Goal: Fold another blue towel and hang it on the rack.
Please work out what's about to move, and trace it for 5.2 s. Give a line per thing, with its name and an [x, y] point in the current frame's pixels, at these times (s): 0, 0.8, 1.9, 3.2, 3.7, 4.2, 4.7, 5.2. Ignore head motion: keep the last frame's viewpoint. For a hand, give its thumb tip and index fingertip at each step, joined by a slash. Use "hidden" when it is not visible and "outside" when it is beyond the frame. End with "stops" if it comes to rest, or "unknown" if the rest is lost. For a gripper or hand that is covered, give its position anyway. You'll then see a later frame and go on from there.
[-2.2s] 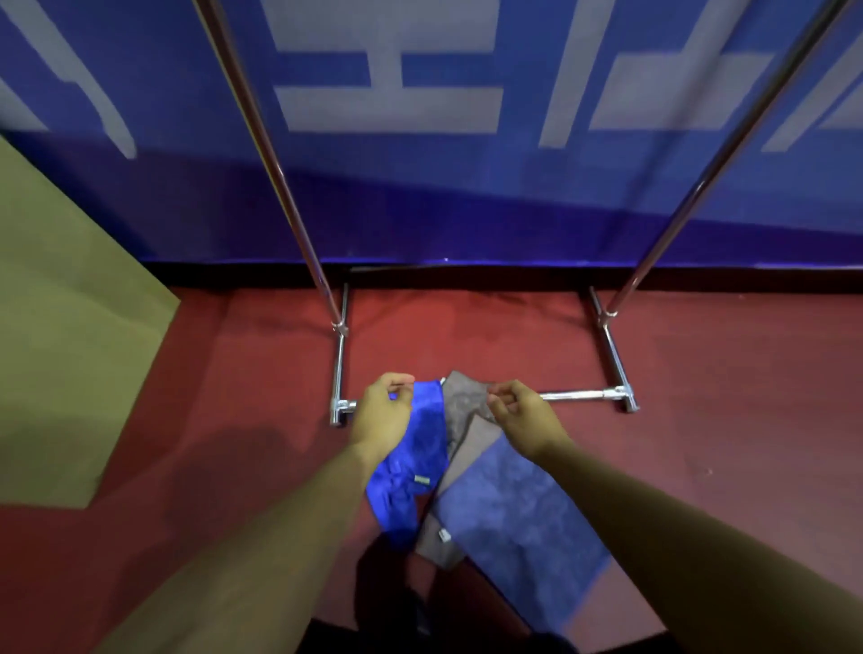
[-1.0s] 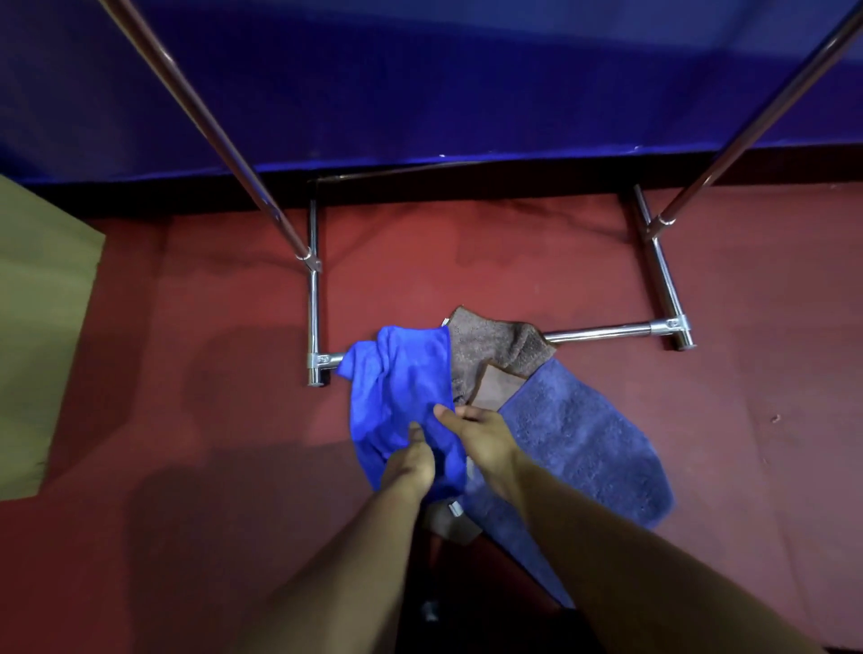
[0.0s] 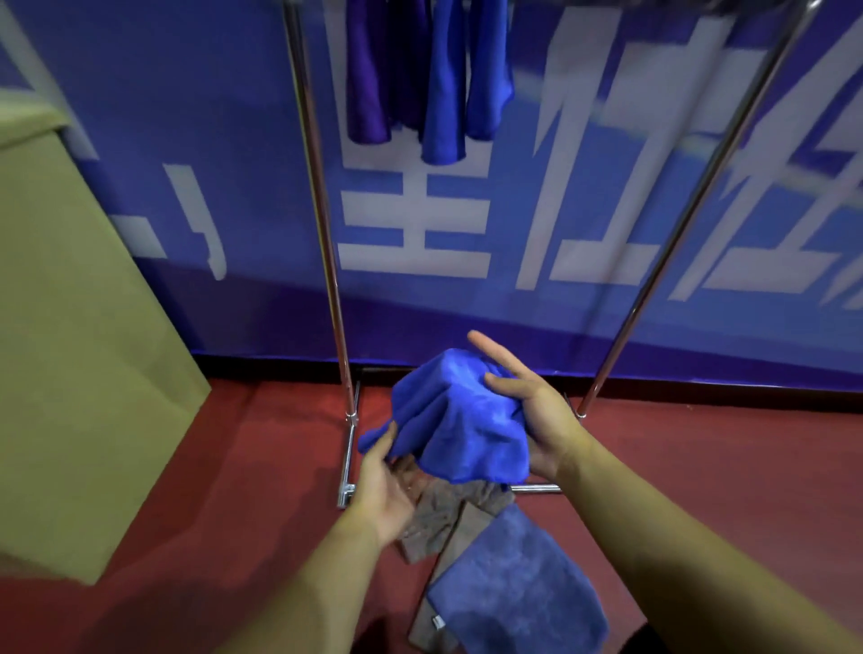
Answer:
bright blue towel: [458, 418] [506, 508] [486, 517] [492, 504] [493, 518] [493, 525] [493, 544] [491, 536]
left hand: [404, 425]/[421, 426] [429, 506]/[455, 549] [388, 491]/[387, 474] [358, 471]/[352, 455] [362, 470]/[359, 456] [385, 502]/[366, 453] [378, 491]/[364, 462] [388, 525]/[392, 508]
right hand: [480, 382]/[468, 339] [524, 415]/[500, 389] [574, 456]/[567, 446] [602, 491]/[601, 471] [599, 491]/[603, 472] [582, 517]/[603, 462] [581, 510]/[595, 476] [565, 536]/[577, 508]

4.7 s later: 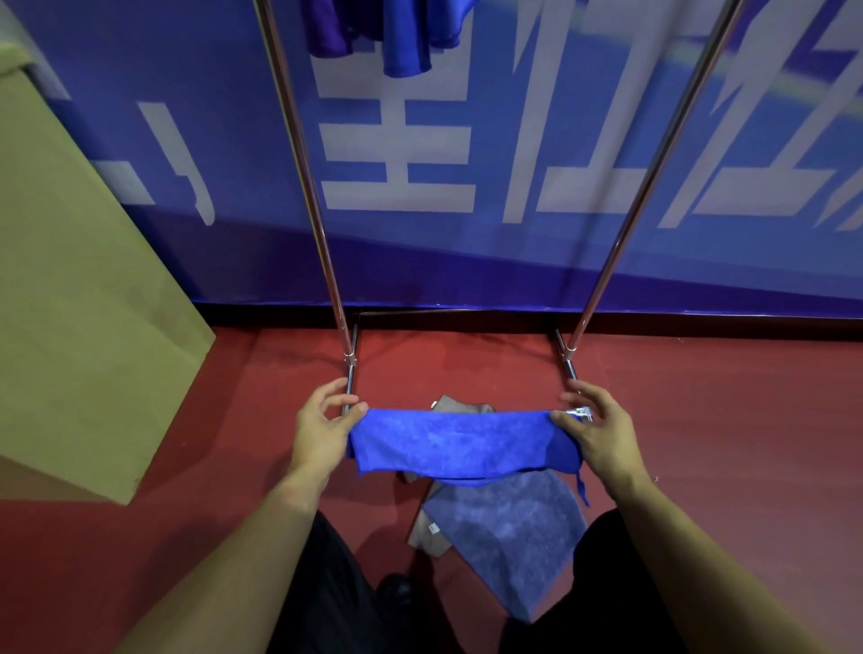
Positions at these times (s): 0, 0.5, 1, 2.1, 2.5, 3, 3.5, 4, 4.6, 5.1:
bright blue towel: [467, 444] [466, 439] [465, 449] [451, 443] [397, 433] [421, 438] [433, 430] [423, 421] [414, 433] [450, 381]
left hand: [365, 406]/[351, 382] [375, 436]/[378, 419] [343, 447]/[380, 448] [364, 406]/[355, 392] [414, 405]/[412, 392] [421, 383]/[422, 368] [394, 372]/[451, 401] [421, 361]/[426, 375] [414, 337]/[441, 375] [419, 357]/[422, 328]
right hand: [551, 417]/[566, 388] [536, 440]/[549, 417] [565, 443]/[541, 446] [522, 438]/[549, 457] [482, 444]/[487, 423] [416, 450]/[427, 410] [438, 375]/[435, 371] [494, 360]/[491, 378] [444, 355]/[433, 339] [440, 327]/[435, 321]

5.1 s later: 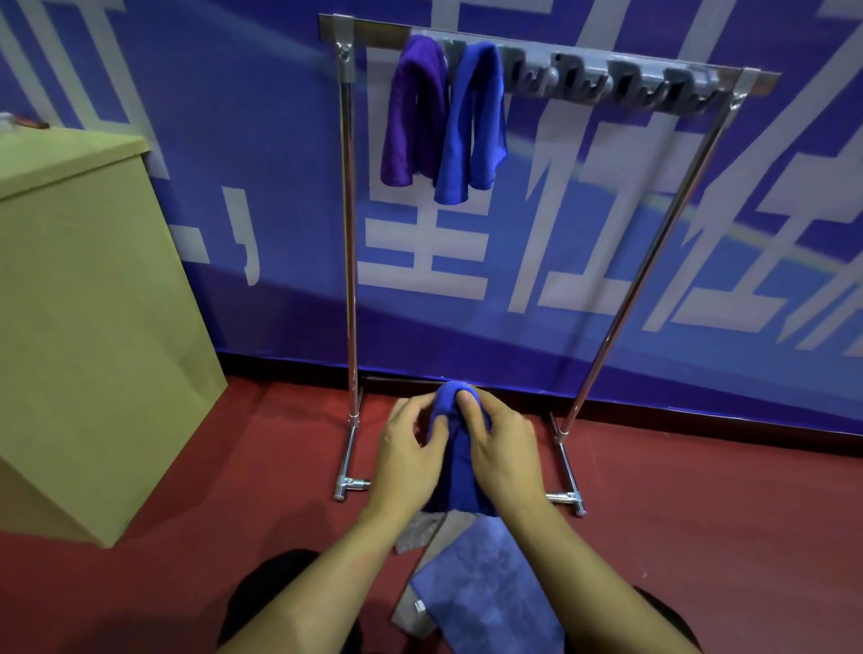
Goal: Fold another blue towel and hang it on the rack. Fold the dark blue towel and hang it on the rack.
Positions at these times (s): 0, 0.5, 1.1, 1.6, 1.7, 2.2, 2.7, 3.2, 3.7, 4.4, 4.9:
bright blue towel: [458, 445] [496, 280] [569, 70] [543, 113] [542, 108] [532, 125] [523, 162] stops
dark blue fluffy towel: [485, 589] [485, 589] [485, 589] [485, 589] [485, 589] [485, 589] [485, 589] [485, 589] [497, 512] [499, 491] [516, 397]
left hand: [441, 418]/[446, 394] [491, 305]/[485, 250] [510, 61]/[522, 3] [498, 111]/[530, 61] [496, 116]/[530, 63] [521, 154]/[522, 123] [460, 405]/[465, 388] [429, 545]/[436, 542] [450, 571]/[438, 559] [467, 544]/[463, 552] [477, 495]/[479, 505]
right hand: [463, 394]/[456, 389] [499, 292]/[501, 259] [598, 60]/[596, 20] [569, 103]/[550, 75] [566, 106]/[547, 82] [556, 120]/[548, 114] [529, 418]/[527, 408] [494, 570]/[500, 564] [522, 595]/[555, 581] [506, 567]/[517, 573] [519, 471]/[511, 483]

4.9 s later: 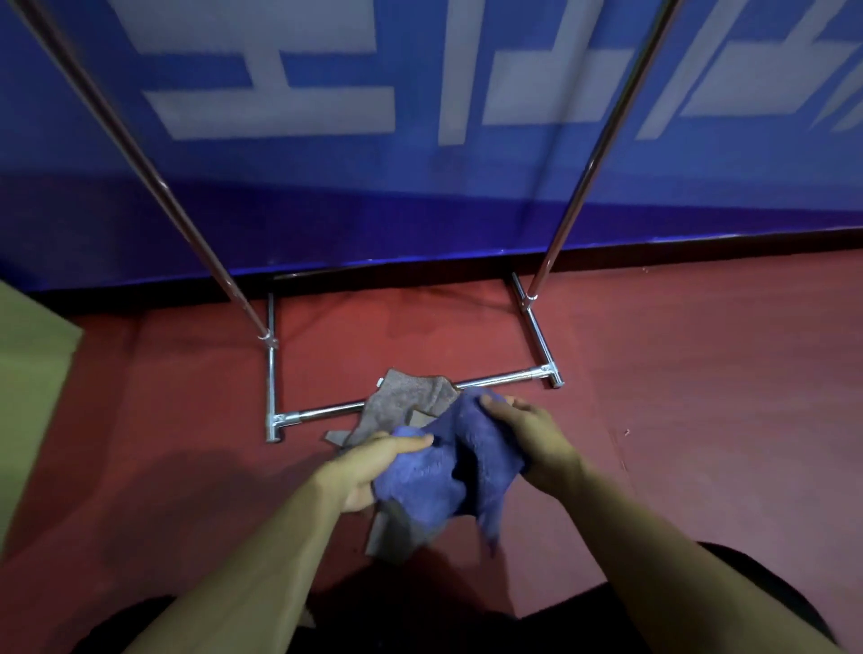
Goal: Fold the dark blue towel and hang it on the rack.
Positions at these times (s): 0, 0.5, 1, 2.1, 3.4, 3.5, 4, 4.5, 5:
dark blue fluffy towel: [452, 465] [403, 521] [392, 469] [428, 471] [430, 465] [432, 478] [436, 490] [435, 470] [439, 482]
left hand: [433, 441]/[437, 450] [337, 430]/[360, 429] [225, 402]/[248, 406] [180, 382]/[195, 371] [225, 426]/[186, 339] [227, 434]/[230, 386] [241, 437]/[244, 385] [239, 431]/[247, 384] [275, 470]/[250, 417]
right hand: [486, 398]/[477, 416] [433, 503]/[428, 466] [533, 405]/[542, 358] [635, 328]/[656, 263] [588, 404]/[612, 332] [586, 421]/[594, 356] [595, 420]/[571, 430] [605, 381]/[589, 357] [584, 424]/[594, 359]

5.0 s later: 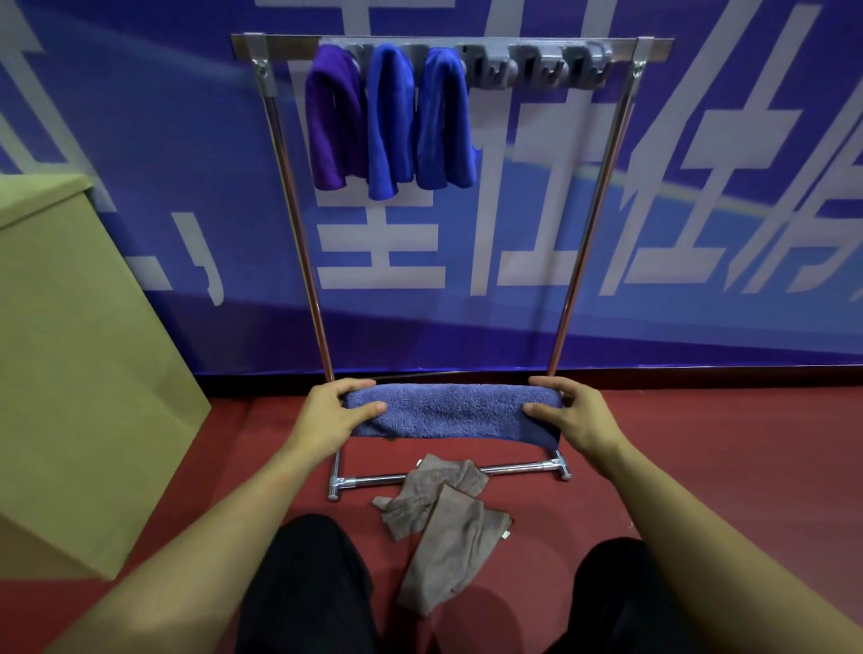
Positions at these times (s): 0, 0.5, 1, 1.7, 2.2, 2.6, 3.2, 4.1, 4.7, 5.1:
dark blue fluffy towel: [453, 411] [451, 412] [451, 407] [398, 438] [444, 489] [447, 423] [441, 394] [463, 340] [505, 164] [513, 60]
left hand: [387, 410]/[379, 389] [380, 403]/[370, 398] [380, 392]/[374, 385] [412, 437]/[428, 430] [413, 410]/[424, 390] [439, 405]/[431, 385] [429, 385]/[424, 380] [457, 315]/[453, 298] [488, 134]/[492, 116] [468, 49]/[479, 32]
right hand: [522, 410]/[530, 384] [527, 409]/[528, 399] [541, 400]/[529, 396] [480, 427]/[473, 416] [446, 478]/[431, 460] [463, 389]/[471, 366] [469, 376]/[473, 379] [473, 311]/[470, 300] [523, 131]/[508, 126] [544, 45]/[532, 36]

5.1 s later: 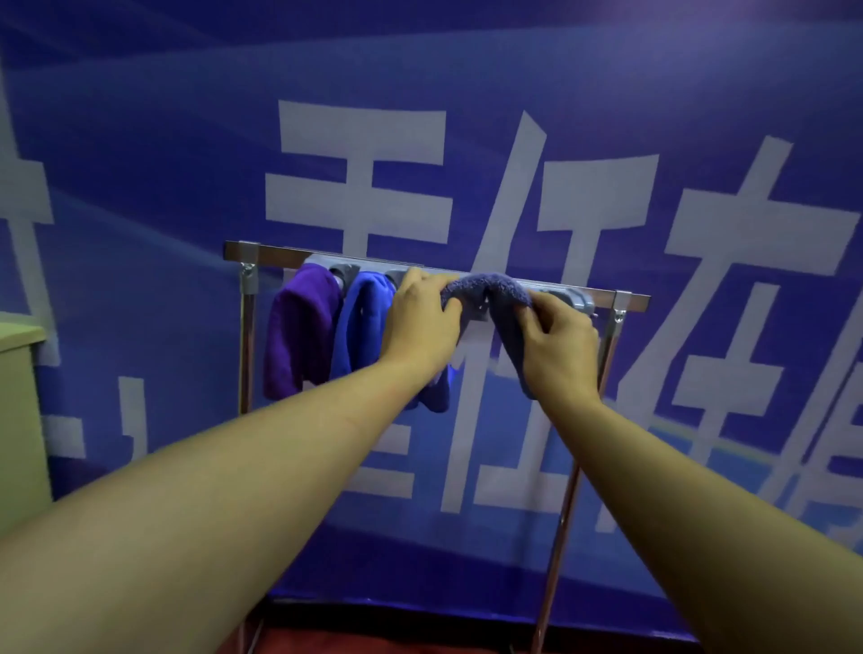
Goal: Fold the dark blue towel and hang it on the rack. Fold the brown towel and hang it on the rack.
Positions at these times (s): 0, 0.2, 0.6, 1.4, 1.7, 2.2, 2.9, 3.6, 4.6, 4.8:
dark blue fluffy towel: [494, 307] [489, 303] [491, 314] [479, 336] [457, 404] stops
left hand: [447, 292]/[461, 278] [451, 281]/[463, 264] [456, 301]/[478, 279] [455, 353]/[458, 318] [448, 392]/[440, 359] [380, 650]/[385, 634] outside outside outside [351, 635]/[354, 645]
right hand: [525, 301]/[514, 289] [530, 293]/[519, 282] [524, 310]/[510, 304] [504, 330]/[498, 329] [511, 376]/[523, 361] outside/[454, 648] outside outside outside outside

